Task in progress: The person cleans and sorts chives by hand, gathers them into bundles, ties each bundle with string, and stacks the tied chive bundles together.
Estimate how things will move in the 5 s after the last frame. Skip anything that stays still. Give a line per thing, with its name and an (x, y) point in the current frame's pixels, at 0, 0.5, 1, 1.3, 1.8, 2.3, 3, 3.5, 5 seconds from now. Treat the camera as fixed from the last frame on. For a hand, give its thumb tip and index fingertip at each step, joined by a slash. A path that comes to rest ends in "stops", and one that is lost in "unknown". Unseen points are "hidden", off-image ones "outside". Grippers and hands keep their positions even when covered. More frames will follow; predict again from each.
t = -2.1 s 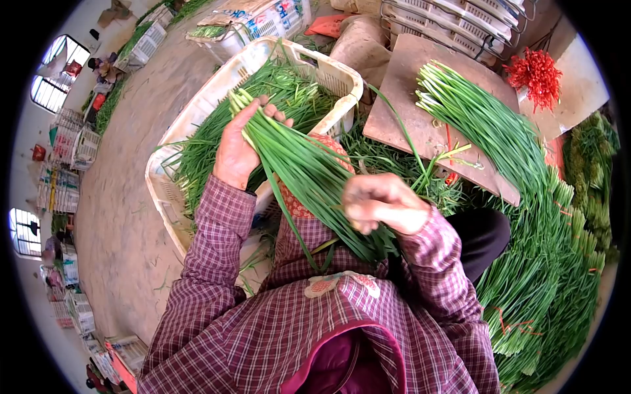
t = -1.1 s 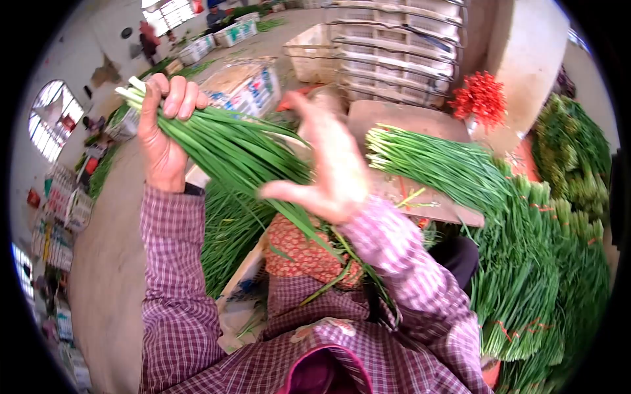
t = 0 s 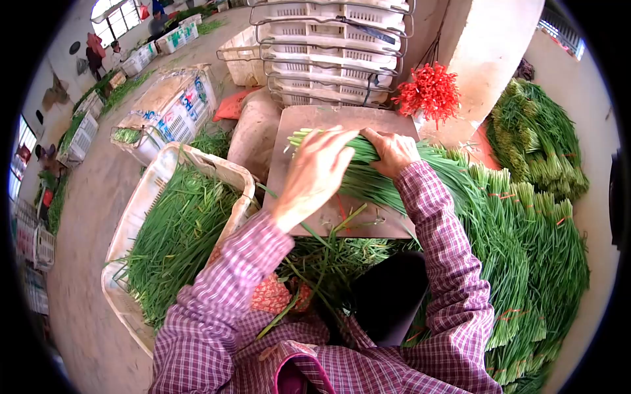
bunch of green chives: (367, 158) (367, 170) (362, 171) (363, 169) (364, 168) (364, 169) (365, 169) (367, 168) (380, 171)
left hand: (349, 150)/(351, 133) (343, 150)/(341, 142) (264, 140)/(267, 143) (290, 139)/(291, 143) (302, 142)/(301, 138) (301, 152)/(302, 141) (297, 144)/(294, 138) (323, 189)/(325, 181) (336, 184)/(360, 139)
right hand: (373, 163)/(363, 133) (350, 171)/(359, 135) (353, 164)/(358, 142) (353, 164)/(359, 142) (352, 165)/(359, 140) (352, 164)/(360, 140) (355, 162)/(362, 141) (353, 163)/(361, 140) (332, 301)/(336, 295)

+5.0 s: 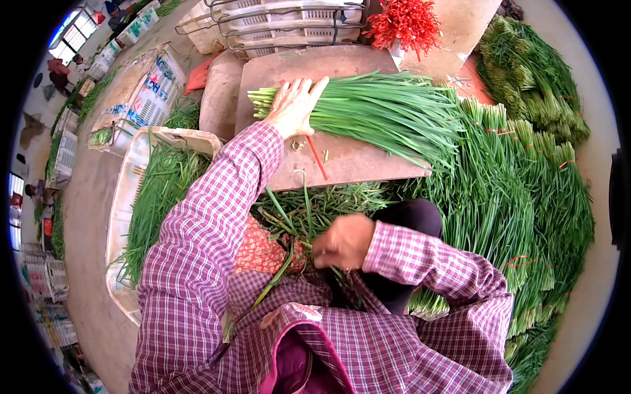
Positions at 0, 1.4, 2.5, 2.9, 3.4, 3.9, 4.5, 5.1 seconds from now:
bunch of green chives: (355, 108) (373, 104) (382, 111) (384, 111) stops
left hand: (308, 130)/(326, 77) (321, 134)/(328, 78) stops
right hand: (317, 263)/(321, 255) (355, 112)/(359, 105) (417, 127)/(422, 125) (414, 122)/(419, 123) (428, 156)/(420, 149) (446, 132)/(451, 130) (447, 142)/(437, 143) (433, 128)/(438, 127)

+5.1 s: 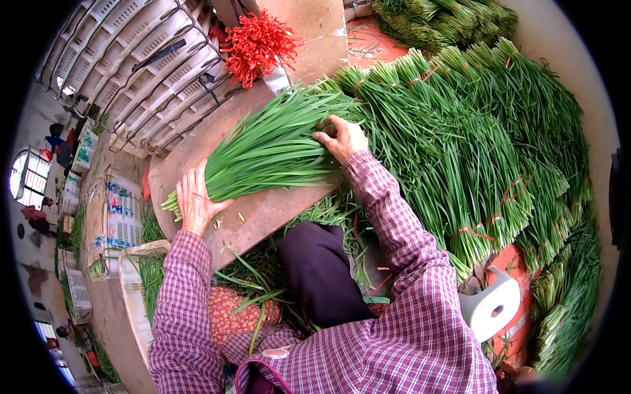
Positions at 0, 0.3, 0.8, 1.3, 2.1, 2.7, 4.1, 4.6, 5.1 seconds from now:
bunch of green chives: (264, 151) (264, 149) (264, 150) (264, 149) (263, 151) (265, 151) (229, 166) (221, 172) (212, 176)
right hand: (314, 136)/(324, 130) (308, 137)/(320, 130) (297, 132)/(314, 132) (298, 132)/(311, 134) (302, 138)/(319, 128) (312, 131)/(318, 128) (204, 196)/(204, 190) (203, 201)/(202, 195) (202, 180)/(202, 172)

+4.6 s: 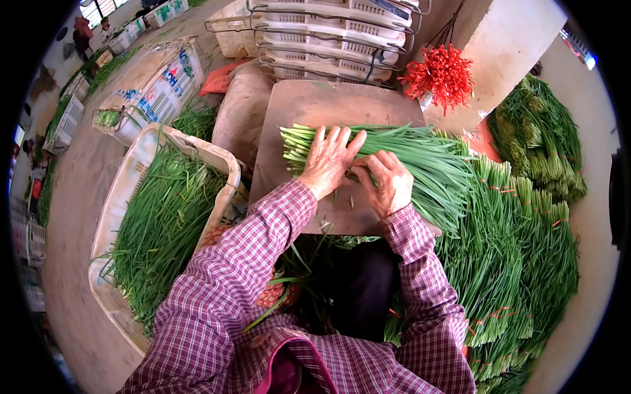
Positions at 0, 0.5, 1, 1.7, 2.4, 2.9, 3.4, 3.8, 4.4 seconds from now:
bunch of green chives: (385, 161) (374, 155) (382, 156) (389, 169) (392, 165) (388, 173) (387, 175) (390, 176) (413, 209)
red tying string: (349, 172) (353, 163) (355, 164) (355, 181) (344, 187) (347, 189) (348, 188) (348, 188) (377, 187)
left hand: (346, 172)/(363, 131) (313, 104)/(293, 78) (342, 164)/(338, 112) (341, 192)/(348, 141) (315, 134)/(304, 133) (363, 136)/(351, 137) (352, 139)/(348, 136) (353, 144)/(350, 140) (377, 186)/(375, 183)
right hand: (355, 172)/(360, 166) (361, 150)/(364, 142) (363, 151)/(364, 144) (360, 170)/(362, 162) (363, 168)/(366, 162) (364, 176)/(366, 167) (363, 176)/(365, 168) (363, 177)/(366, 169) (376, 222)/(384, 218)

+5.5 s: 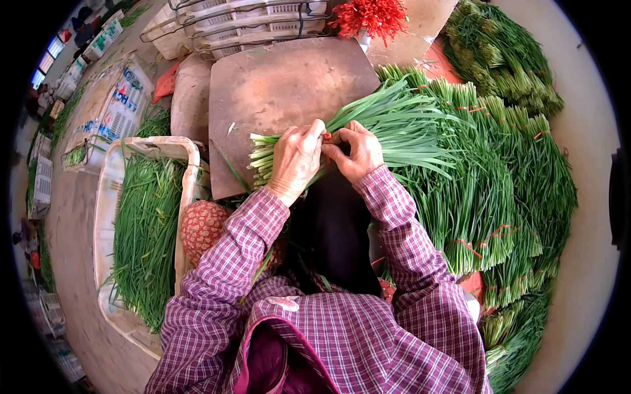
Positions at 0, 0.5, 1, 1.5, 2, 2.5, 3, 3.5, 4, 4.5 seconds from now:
bunch of green chives: (357, 138) (357, 138) (360, 138) (361, 139) (360, 137) (358, 138) (355, 135) (357, 134) (357, 134) (350, 117)
red tying string: (326, 137) (327, 138) (327, 140) (327, 142) (329, 145) (329, 148) (328, 152) (325, 151) (325, 151) (318, 121)
left hand: (320, 137)/(319, 134) (321, 133)/(320, 132) (321, 136)/(321, 132) (315, 147)/(320, 136) (319, 161)/(324, 129) (323, 169)/(325, 130) (321, 167)/(326, 133) (321, 167)/(325, 134) (322, 167)/(325, 132) (316, 160)/(299, 102)
right hand: (324, 150)/(333, 145) (325, 151)/(334, 146) (326, 151)/(335, 145) (327, 150)/(338, 149) (328, 152)/(338, 151) (329, 154)/(340, 152) (338, 157)/(347, 148) (329, 157)/(335, 146) (330, 158)/(336, 152) (316, 114)/(323, 111)

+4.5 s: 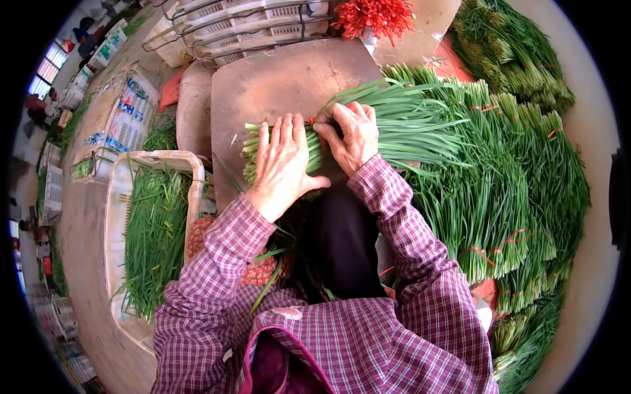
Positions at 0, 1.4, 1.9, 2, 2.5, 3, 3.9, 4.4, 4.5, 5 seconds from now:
bunch of green chives: (355, 130) (281, 167) (180, 81) (196, 49) (243, 58) (248, 60) (344, 105) (333, 109) (329, 109) (339, 112)
red tying string: (319, 136) (264, 174) (241, 163) (226, 116) (268, 128) (263, 122) (296, 142) (291, 129) (290, 128) (293, 133)
left hand: (321, 176)/(299, 116) (237, 197)/(290, 198) (144, 85)/(169, 65) (121, 34)/(156, 10) (227, 153)/(226, 117) (257, 82)/(244, 57) (277, 175)/(263, 105) (250, 163)/(253, 106) (247, 155)/(254, 111) (268, 170)/(259, 103)
right hand: (317, 128)/(325, 125) (276, 137)/(274, 136) (266, 106)/(269, 110) (264, 51)/(267, 56) (291, 96)/(295, 99) (290, 83)/(291, 85) (282, 98)/(287, 100) (278, 79)/(280, 80) (278, 80)/(281, 82) (282, 84)/(285, 85)

